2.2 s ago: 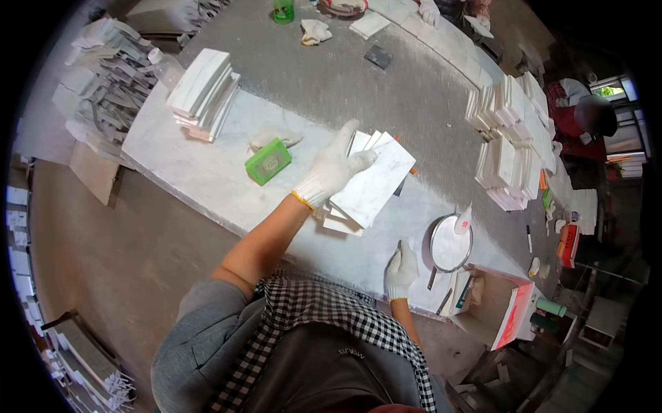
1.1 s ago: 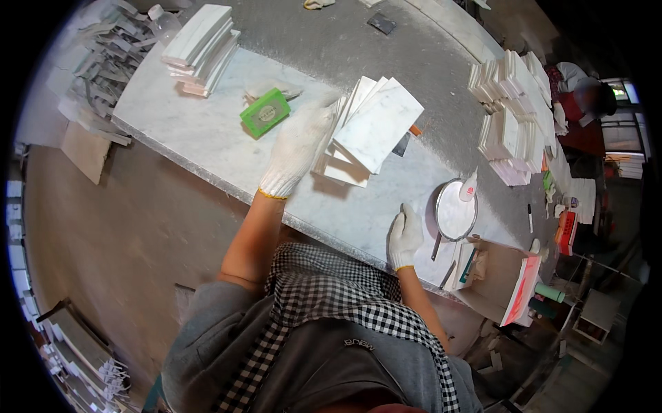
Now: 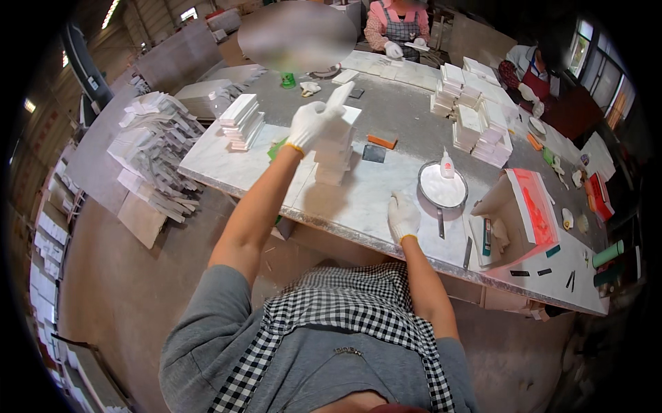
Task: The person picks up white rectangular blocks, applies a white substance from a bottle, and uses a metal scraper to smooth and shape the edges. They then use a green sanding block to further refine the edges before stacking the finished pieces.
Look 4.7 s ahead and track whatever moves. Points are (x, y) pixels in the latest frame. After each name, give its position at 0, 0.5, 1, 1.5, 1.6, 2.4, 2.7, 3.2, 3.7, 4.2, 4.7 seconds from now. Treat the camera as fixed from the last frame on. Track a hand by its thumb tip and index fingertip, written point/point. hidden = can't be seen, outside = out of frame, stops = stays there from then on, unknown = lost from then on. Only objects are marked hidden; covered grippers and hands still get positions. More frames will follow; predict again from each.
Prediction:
white marble tile: (337, 100) (378, 197) (371, 217) (370, 215) (371, 216) (365, 218) (360, 209) (356, 210) (342, 213) (286, 193) (287, 185)
left hand: (342, 111)/(331, 114) (381, 217)/(362, 191) (373, 215)/(370, 219) (372, 215)/(372, 219) (372, 217)/(371, 220) (370, 219)/(369, 224) (361, 201)/(367, 204) (353, 196)/(363, 202) (348, 200)/(353, 208) (290, 184)/(289, 191) (288, 179)/(272, 175)
right hand: (393, 199)/(396, 190) (387, 193)/(382, 187) (390, 201)/(380, 200) (400, 188)/(382, 192) (406, 187)/(385, 189) (401, 188)/(407, 185) (404, 194)/(396, 193) (384, 203)/(383, 200) (374, 218)/(388, 204) (376, 226)/(381, 216) (377, 228)/(381, 219)

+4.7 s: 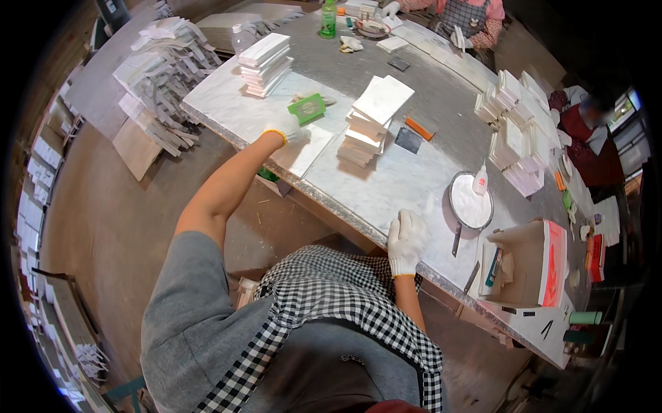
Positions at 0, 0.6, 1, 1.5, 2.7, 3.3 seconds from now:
green sanding block: (307, 108) (306, 95) (441, 79) (445, 147) (431, 163) (431, 163)
left hand: (309, 137)/(291, 128) (309, 107)/(292, 91) (432, 94)/(423, 70) (442, 163)/(436, 141) (244, 393)/(70, 320) (314, 186)/(281, 96)
right hand: (397, 220)/(403, 211) (396, 219)/(401, 213) (398, 220)/(403, 214) (396, 219)/(399, 218) (436, 217)/(442, 202) (416, 237)/(414, 227)

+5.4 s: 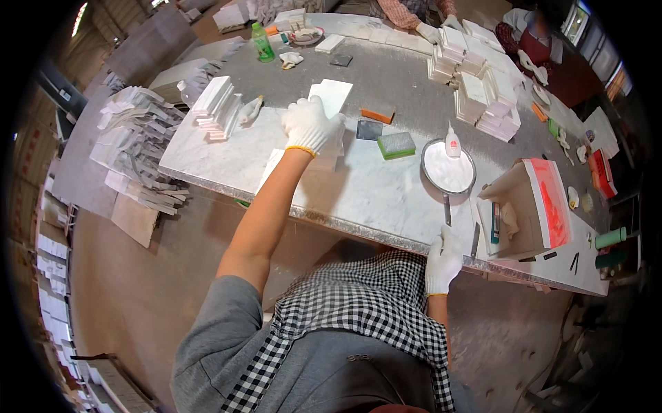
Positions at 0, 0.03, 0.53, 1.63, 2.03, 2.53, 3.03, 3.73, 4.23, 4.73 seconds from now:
white marble tile: (330, 99) (331, 99) (375, 143) (378, 223) (382, 226) (390, 227) (392, 228) (385, 226) (371, 230) (369, 237)
left hand: (343, 118)/(313, 109) (342, 117)/(313, 108) (372, 175)/(353, 151) (362, 204)/(366, 211) (372, 212)/(374, 212) (383, 230)/(381, 232) (386, 235)/(384, 239) (377, 218)/(376, 225) (360, 207)/(370, 207) (369, 211)/(371, 212)
right hand: (440, 240)/(445, 227) (437, 240)/(442, 227) (406, 200)/(403, 187) (397, 204)/(391, 200) (402, 203)/(392, 198) (411, 199)/(394, 197) (413, 199)/(392, 198) (389, 213)/(384, 208) (369, 226)/(373, 213) (382, 218)/(377, 217)

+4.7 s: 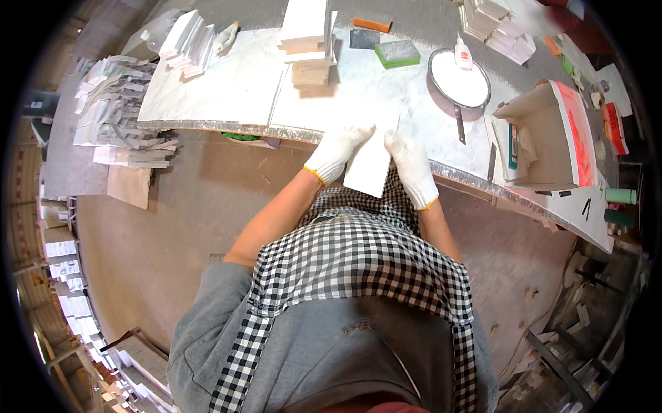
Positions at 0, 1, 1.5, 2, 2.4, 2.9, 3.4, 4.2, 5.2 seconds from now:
white marble tile: (372, 155) (358, 132) (369, 120) (367, 152) (374, 155) (366, 155) (365, 150) (366, 146) (419, 110)
metal scraper blade: (459, 124) (459, 124) (459, 124) (459, 124) (459, 124) (459, 120) (459, 145) (463, 148) (462, 105)
left hand: (370, 126)/(372, 128) (339, 105)/(356, 106) (339, 104)/(360, 107) (368, 140)/(356, 117) (382, 150)/(377, 142) (373, 137)/(366, 140) (368, 133)/(363, 135) (372, 129)/(363, 134) (427, 100)/(422, 106)
right hand: (387, 132)/(380, 133) (382, 141)/(371, 144) (386, 145)/(388, 137) (385, 160)/(388, 148) (385, 159)/(383, 146) (453, 140)/(459, 130) (456, 163)/(459, 156) (461, 161)/(465, 157) (473, 117)/(470, 115)

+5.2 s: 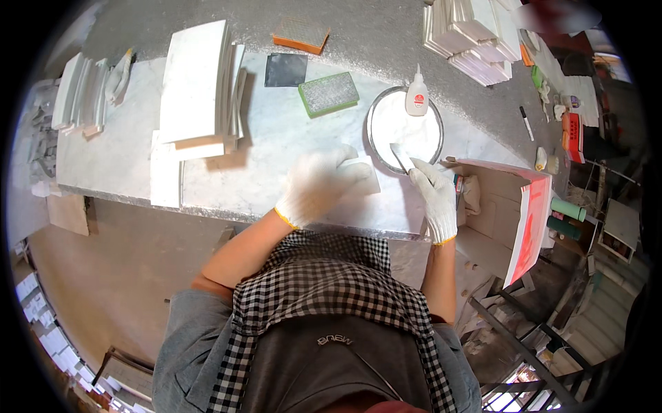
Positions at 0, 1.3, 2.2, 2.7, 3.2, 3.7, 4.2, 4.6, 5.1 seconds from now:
white marble tile: (350, 180) (388, 154) stops
metal scraper blade: (403, 159) (427, 153) (427, 148) (415, 147) (420, 156) stops
small glue bottle with red label: (417, 96) (417, 96) (417, 96) (417, 96) (414, 88) (434, 133) (435, 161) stops
left hand: (361, 169)/(355, 170) (406, 142)/(379, 140) (405, 139)/(383, 122) (396, 138)/(376, 128) (396, 141)/(377, 129) (398, 138)/(376, 126) stops
right hand: (415, 172)/(412, 163) (431, 162)/(423, 150) (433, 159)/(430, 147) (425, 156)/(433, 146) (403, 94)/(421, 88) (432, 135)/(430, 131) (431, 158)/(430, 151) stops

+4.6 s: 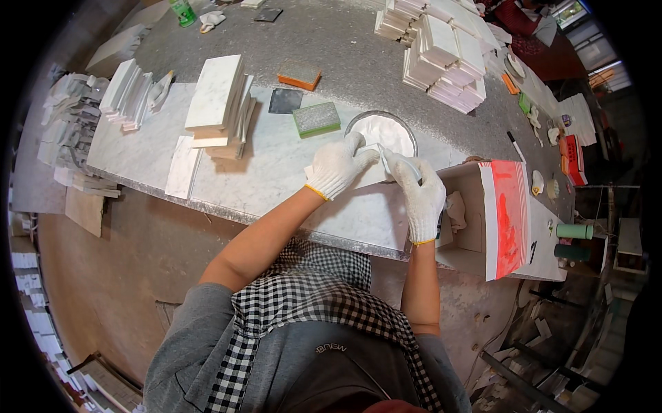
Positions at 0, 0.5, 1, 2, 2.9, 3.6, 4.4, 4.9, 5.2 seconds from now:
white marble tile: (364, 171) (364, 172) (364, 171) (367, 172) (363, 173) (362, 173) (363, 172) (363, 176) (333, 193)
metal scraper blade: (394, 168) (394, 168) (394, 168) (394, 168) (396, 165) (393, 153) (394, 169) (412, 183) (402, 188)
small glue bottle with red label: (401, 163) (400, 162) (399, 161) (391, 117) stops
left hand: (377, 155)/(358, 148) (377, 155)/(358, 149) (376, 156)/(358, 148) (376, 156)/(359, 147) (376, 156)/(358, 146) (374, 157)/(357, 148) (375, 156)/(358, 146) (389, 160)/(370, 148) (359, 184)/(344, 172)
right hand: (399, 164)/(402, 165) (398, 165)/(401, 166) (398, 165)/(402, 165) (396, 121)/(403, 114) (407, 171)/(408, 168) (404, 166)/(401, 161) (405, 178)/(409, 172) (418, 192)/(422, 184) (399, 199)/(409, 188)

